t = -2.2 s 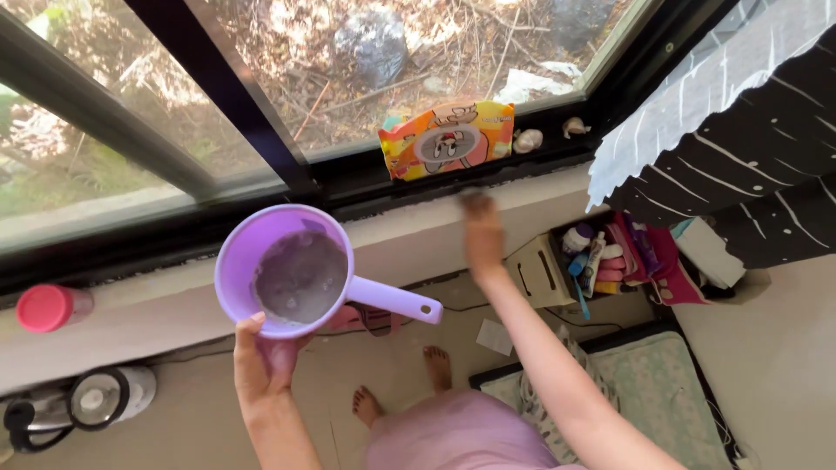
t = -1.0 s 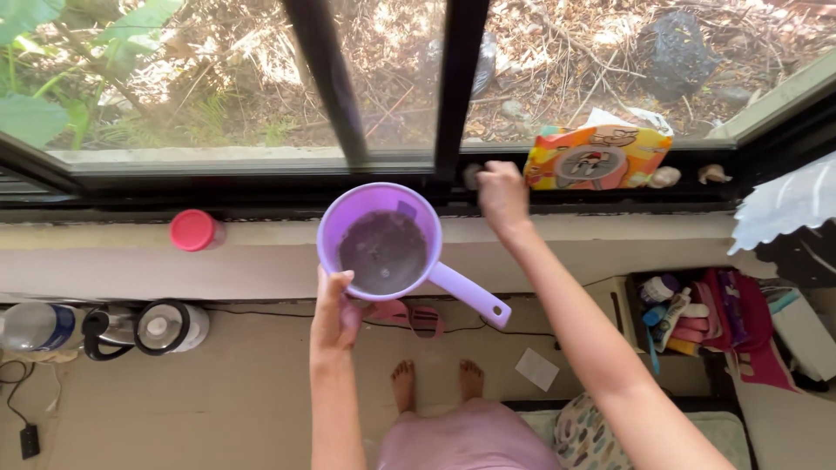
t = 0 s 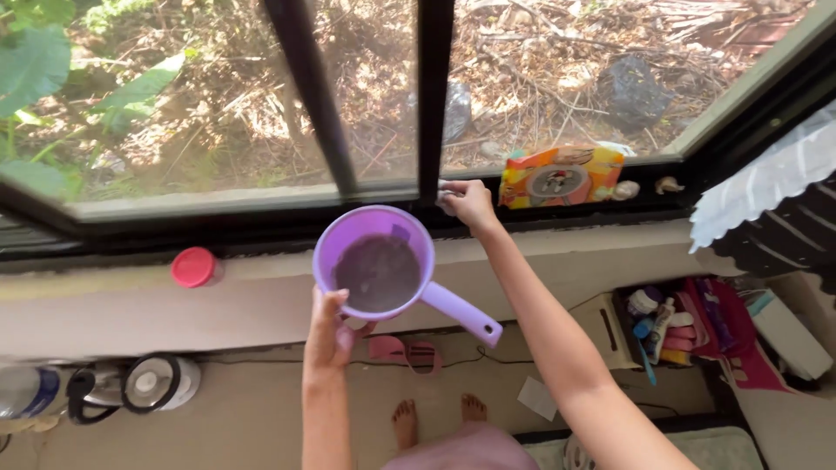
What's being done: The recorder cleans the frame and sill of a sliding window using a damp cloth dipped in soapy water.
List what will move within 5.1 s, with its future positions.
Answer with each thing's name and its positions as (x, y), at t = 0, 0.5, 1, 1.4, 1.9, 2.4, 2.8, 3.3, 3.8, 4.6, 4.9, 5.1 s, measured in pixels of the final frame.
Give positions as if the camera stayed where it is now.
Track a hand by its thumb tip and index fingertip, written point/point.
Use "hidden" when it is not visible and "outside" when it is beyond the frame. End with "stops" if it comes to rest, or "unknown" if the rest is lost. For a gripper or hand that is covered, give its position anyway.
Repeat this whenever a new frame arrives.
purple plastic water dipper: (375, 262) (387, 253) (400, 252) (405, 250) (410, 255) (411, 258) (407, 263) (394, 259) (360, 264) (327, 265) (312, 265) (307, 263)
small gray cleaning cloth: (445, 195) (437, 165) (439, 180) (439, 188) (453, 180) (446, 186) (446, 191) (432, 190) (410, 187) (415, 204) (348, 202) (315, 201)
left hand: (343, 294)/(337, 273) (364, 285)/(352, 264) (381, 285)/(360, 266) (385, 288)/(365, 268) (391, 295)/(373, 276) (391, 296)/(368, 275) (388, 303)/(369, 281) (377, 300)/(353, 278) (339, 303)/(320, 284) (297, 303)/(288, 278) (285, 302)/(273, 276) (280, 300)/(266, 276)
right hand: (444, 197)/(440, 187) (438, 164)/(435, 163) (440, 186)/(438, 178) (450, 197)/(442, 195) (457, 193)/(456, 189) (463, 192)/(449, 190) (462, 197)/(448, 194) (446, 199)/(436, 190) (414, 200)/(414, 197) (421, 211)/(421, 207) (353, 215)/(358, 217) (327, 210)/(327, 204)

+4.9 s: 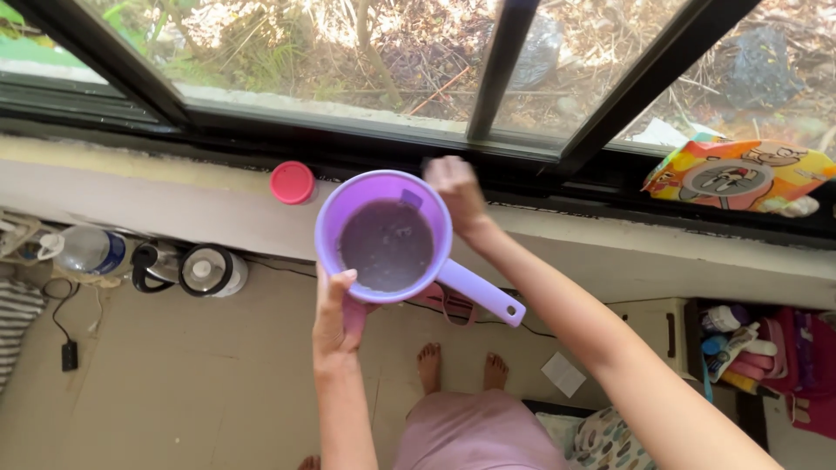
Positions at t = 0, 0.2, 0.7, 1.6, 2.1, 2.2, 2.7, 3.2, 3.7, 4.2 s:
purple plastic water dipper: (384, 236) (379, 234) (394, 223) (382, 234) (395, 236) (396, 242) (396, 248) (373, 264) (358, 257) (344, 277)
small gray cleaning cloth: (431, 166) (397, 157) (528, 181) (477, 168) (446, 162) (447, 167) (530, 181) (448, 186) (498, 195) (386, 185)
left hand: (350, 276)/(339, 236) (345, 273)/(332, 234) (358, 263)/(348, 217) (346, 278)/(333, 234) (361, 279)/(349, 235) (362, 282)/(350, 236) (361, 287)/(352, 247) (340, 308)/(329, 262) (323, 300)/(312, 262) (308, 318)/(302, 279)
right hand: (433, 182)/(438, 185) (407, 170)/(409, 163) (530, 194)/(533, 181) (497, 196)/(484, 176) (461, 176)/(458, 173) (456, 176)/(456, 172) (543, 194)/(538, 183) (458, 199)/(457, 194) (508, 204)/(512, 208) (396, 207)/(398, 197)

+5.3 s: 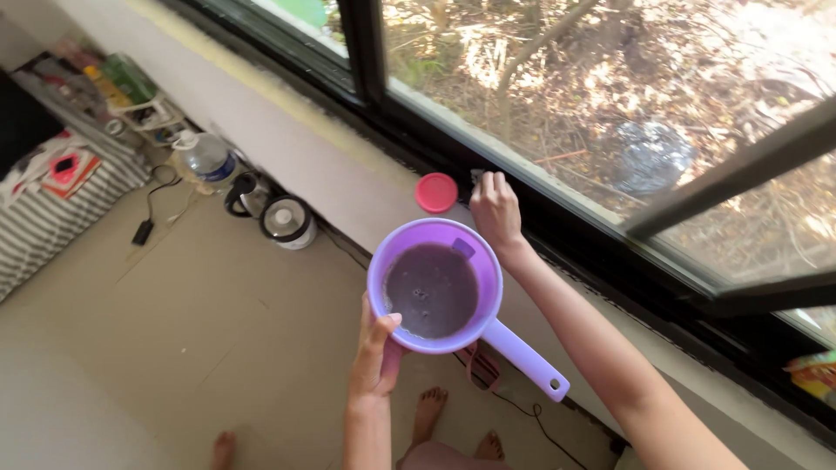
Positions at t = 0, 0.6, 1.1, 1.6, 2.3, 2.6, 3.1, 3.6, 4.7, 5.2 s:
purple plastic water dipper: (435, 286) (425, 284) (422, 289) (417, 289) (460, 303) (496, 308) (596, 373) (589, 380) (474, 308) (472, 264)
small gray cleaning cloth: (478, 176) (444, 132) (414, 114) (408, 107) (547, 221) (590, 264) (667, 327) (657, 317) (621, 279) (451, 277)
left hand: (394, 318)/(387, 277) (384, 319)/(375, 282) (384, 326)/(372, 287) (381, 329)/(369, 291) (416, 336)/(401, 292) (448, 344)/(436, 299) (548, 415)/(511, 341) (542, 434)/(503, 355) (424, 332)/(423, 290) (424, 274)/(422, 234)
right hand: (483, 194)/(486, 192) (448, 152)/(451, 149) (420, 134)/(422, 133) (417, 129)/(418, 128) (562, 231)/(564, 203) (613, 270)/(608, 255) (682, 330)/(680, 313) (671, 316)/(667, 303) (650, 290)/(649, 258) (450, 307)/(451, 269)

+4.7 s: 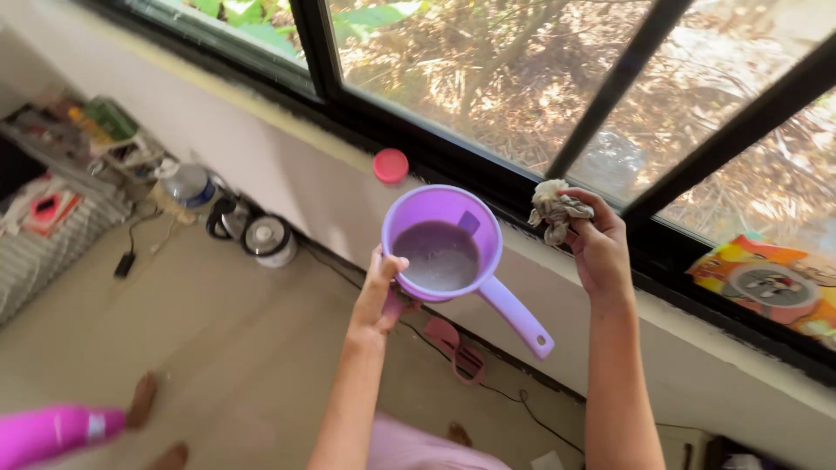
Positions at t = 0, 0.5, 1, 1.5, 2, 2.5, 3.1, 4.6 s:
purple plastic water dipper: (441, 243) (442, 217) (436, 210) (436, 208) (437, 208) (439, 206) (435, 202) (435, 193)
small gray cleaning cloth: (554, 210) (427, 234) (435, 192) (433, 204) (428, 187) (423, 223) (420, 208) (419, 195)
left hand: (401, 259)/(401, 236) (402, 225)/(401, 200) (399, 215)/(401, 195) (396, 213)/(399, 195) (399, 210)/(400, 192) (402, 211)/(400, 191) (396, 207)/(396, 188) (394, 200)/(392, 180)
right hand: (576, 216)/(571, 190) (426, 257)/(426, 229) (432, 205)/(438, 194) (445, 210)/(432, 191) (435, 190)/(427, 189) (417, 236)/(421, 226) (426, 222)/(414, 195) (431, 202)/(418, 185)

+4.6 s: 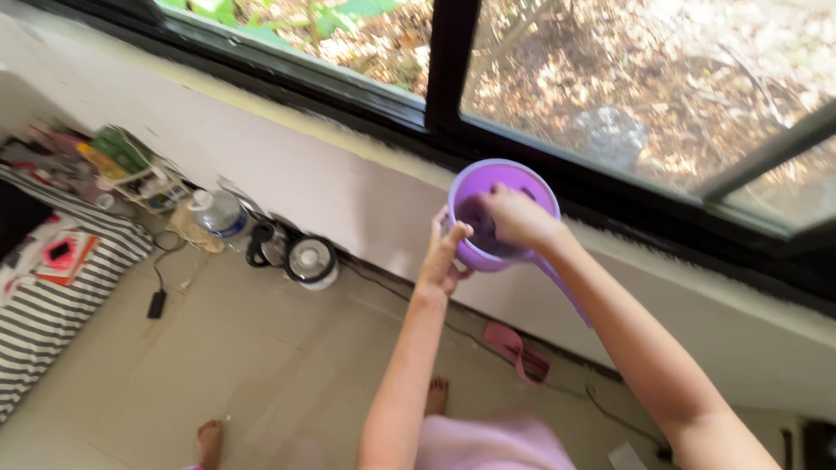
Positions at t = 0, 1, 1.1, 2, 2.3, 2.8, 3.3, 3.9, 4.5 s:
purple plastic water dipper: (504, 214) (493, 217) (493, 216) (475, 187) (501, 189) (603, 195) (676, 284) (561, 318) (465, 311)
small gray cleaning cloth: (481, 217) (464, 200) (465, 206) (494, 133) (535, 139) (644, 154) (750, 241) (673, 300) (580, 306)
left hand: (466, 230)/(448, 205) (455, 230)/(438, 208) (456, 230)/(438, 207) (445, 200)/(429, 182) (462, 195)/(445, 174) (565, 201)/(544, 180) (635, 290)/(610, 260) (535, 336)/(513, 301) (434, 328)/(427, 297)
right hand: (495, 223)/(477, 207) (464, 199)/(464, 193) (475, 207)/(456, 194) (490, 147)/(488, 138) (530, 139)/(518, 135) (642, 141)/(648, 120) (751, 261)/(766, 219) (664, 305)/(677, 286) (578, 319)/(579, 302)

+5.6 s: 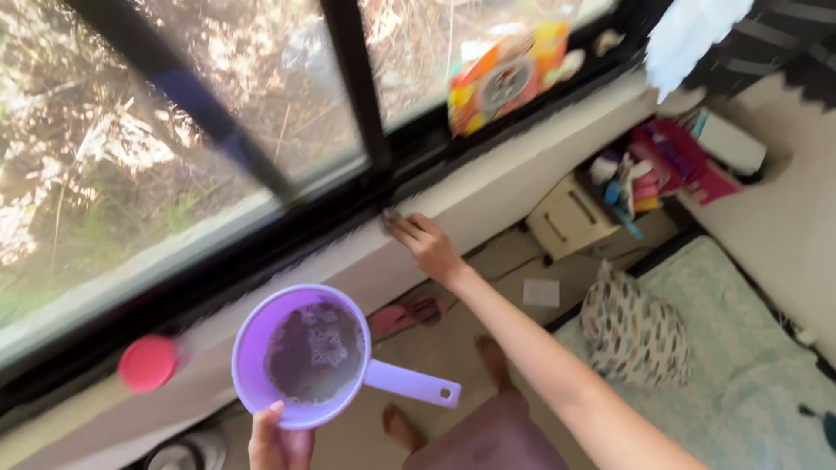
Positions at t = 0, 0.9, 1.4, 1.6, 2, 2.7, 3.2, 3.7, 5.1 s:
purple plastic water dipper: (302, 355) (411, 276) (377, 293) (351, 314) (338, 343) (259, 411) (251, 422) (232, 430) (317, 299)
small gray cleaning cloth: (392, 217) (567, 100) (459, 166) (493, 150) (433, 181) (349, 225) (301, 256) (304, 246) (414, 186)
small jar with red lid: (150, 363) (150, 363) (150, 363) (150, 363) (150, 363) (150, 363) (150, 363) (150, 363) (391, 163)
left hand: (281, 406)/(282, 367) (398, 312)/(389, 297) (367, 334)/(358, 316) (341, 356)/(332, 333) (319, 392)/(305, 369) (243, 466)/(223, 431) outside/(215, 443) outside/(198, 455) (305, 352)/(292, 325)
right hand: (418, 233)/(407, 214) (567, 109)/(561, 101) (474, 176)/(463, 160) (500, 159)/(485, 150) (433, 184)/(432, 180) (345, 232)/(341, 231) (315, 264)/(301, 265) (309, 253)/(299, 249) (401, 180)/(399, 171)

